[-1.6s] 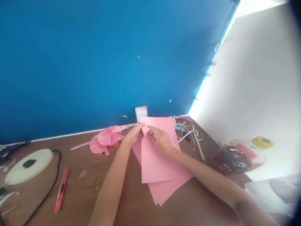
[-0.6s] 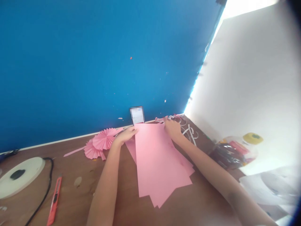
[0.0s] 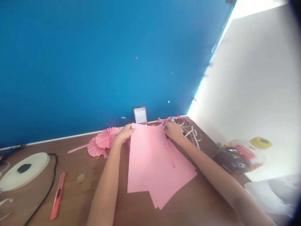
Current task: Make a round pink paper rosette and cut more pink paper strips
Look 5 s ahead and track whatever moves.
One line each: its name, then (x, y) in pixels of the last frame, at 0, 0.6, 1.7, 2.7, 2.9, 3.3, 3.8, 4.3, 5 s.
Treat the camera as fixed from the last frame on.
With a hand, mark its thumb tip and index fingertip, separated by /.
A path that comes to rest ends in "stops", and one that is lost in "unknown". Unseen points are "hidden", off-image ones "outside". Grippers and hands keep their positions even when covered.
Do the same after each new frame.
pink paper sheet: (148, 157) (146, 153) (153, 144) (150, 143) (149, 144) (149, 148) (156, 142) (180, 135) (181, 144)
left hand: (136, 129)/(137, 128) (133, 128)/(134, 123) (142, 135)/(145, 130) (141, 131)/(142, 126) (139, 131)/(139, 127) (134, 130)/(134, 128) (138, 133)/(137, 132) (143, 144)/(140, 139) (142, 147)/(138, 141)
right hand: (168, 126)/(165, 123) (162, 127)/(164, 118) (159, 129)/(159, 130) (159, 127)/(159, 129) (160, 129)/(158, 130) (156, 138)/(156, 139) (170, 129)/(168, 130) (188, 122)/(184, 121) (162, 128)/(161, 126)

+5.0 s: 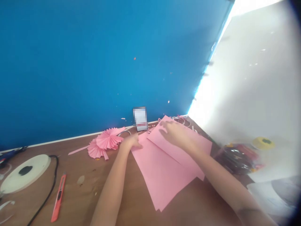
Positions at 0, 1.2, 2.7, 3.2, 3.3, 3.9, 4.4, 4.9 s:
pink paper sheet: (181, 144) (189, 137) stops
pink paper sheet: (162, 168) hidden (158, 167) (151, 167) (151, 165) (149, 157) (147, 148) (142, 137)
right hand: (162, 129)/(161, 127) (159, 142)/(160, 138) (158, 136)/(160, 134) (160, 137)/(160, 137) (162, 137)/(161, 137) (157, 128)/(155, 128) (159, 122)/(158, 123) (159, 128)/(156, 124)

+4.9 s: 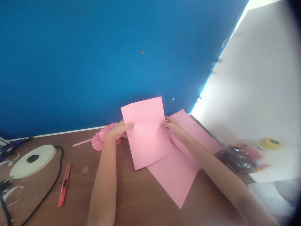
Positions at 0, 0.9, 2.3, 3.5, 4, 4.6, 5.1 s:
pink paper sheet: (147, 132) (158, 145) (150, 128) (152, 136) (153, 139) (156, 138) (157, 138)
left hand: (136, 124)/(135, 123) (149, 133)/(154, 126) (146, 123)/(144, 114) (141, 125)/(141, 126) (152, 125)/(150, 129) (153, 127)/(150, 130) (149, 128)/(146, 132)
right hand: (163, 124)/(160, 120) (163, 123)/(161, 122) (160, 121)/(156, 121) (163, 123)/(161, 124) (163, 121)/(160, 117) (166, 116)/(164, 119) (167, 116)/(165, 118)

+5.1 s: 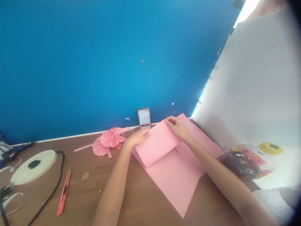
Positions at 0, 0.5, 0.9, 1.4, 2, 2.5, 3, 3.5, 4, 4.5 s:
left hand: (150, 133)/(147, 137) (150, 134)/(149, 138) (151, 133)/(154, 132) (155, 130)/(154, 134) (156, 133)/(156, 135) (154, 133)/(151, 137) (155, 130)/(153, 133) (157, 129)/(155, 132) (157, 130)/(155, 134) (156, 131)/(157, 133)
right hand: (167, 121)/(165, 123) (167, 121)/(166, 124) (168, 120)/(167, 123) (168, 121)/(165, 119) (164, 127)/(159, 130) (166, 127)/(161, 126) (166, 127)/(162, 125) (166, 126)/(161, 122) (168, 126)/(163, 124) (164, 130)/(158, 131)

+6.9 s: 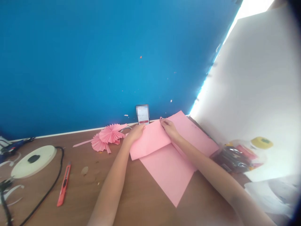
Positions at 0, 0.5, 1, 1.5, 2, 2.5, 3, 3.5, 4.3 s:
pink paper sheet: (150, 139) (152, 142) (152, 142) (153, 141) (152, 145) (154, 140) (156, 140) stops
right hand: (162, 121)/(159, 123) (161, 125)/(160, 128) (161, 126)/(160, 127) (162, 123)/(161, 125) (154, 134)/(154, 136) (149, 145)/(151, 147) (149, 153)/(150, 156) (138, 164)/(139, 161) (140, 165)/(139, 165)

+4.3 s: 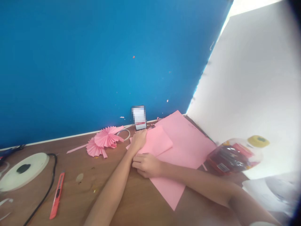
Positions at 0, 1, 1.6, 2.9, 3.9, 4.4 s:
pink paper sheet: (154, 143) (154, 143) (153, 144) (151, 144) (151, 126) (154, 131)
left hand: (144, 134)/(145, 135) (145, 133)/(145, 136) (146, 134)/(146, 136) (145, 132)/(145, 136) (139, 123)/(140, 127) (141, 134)/(135, 144)
right hand: (137, 170)/(136, 170) (135, 169)/(135, 168) (136, 168)/(139, 166) (163, 151)/(167, 156) (159, 120)/(163, 127) (164, 120)/(167, 126)

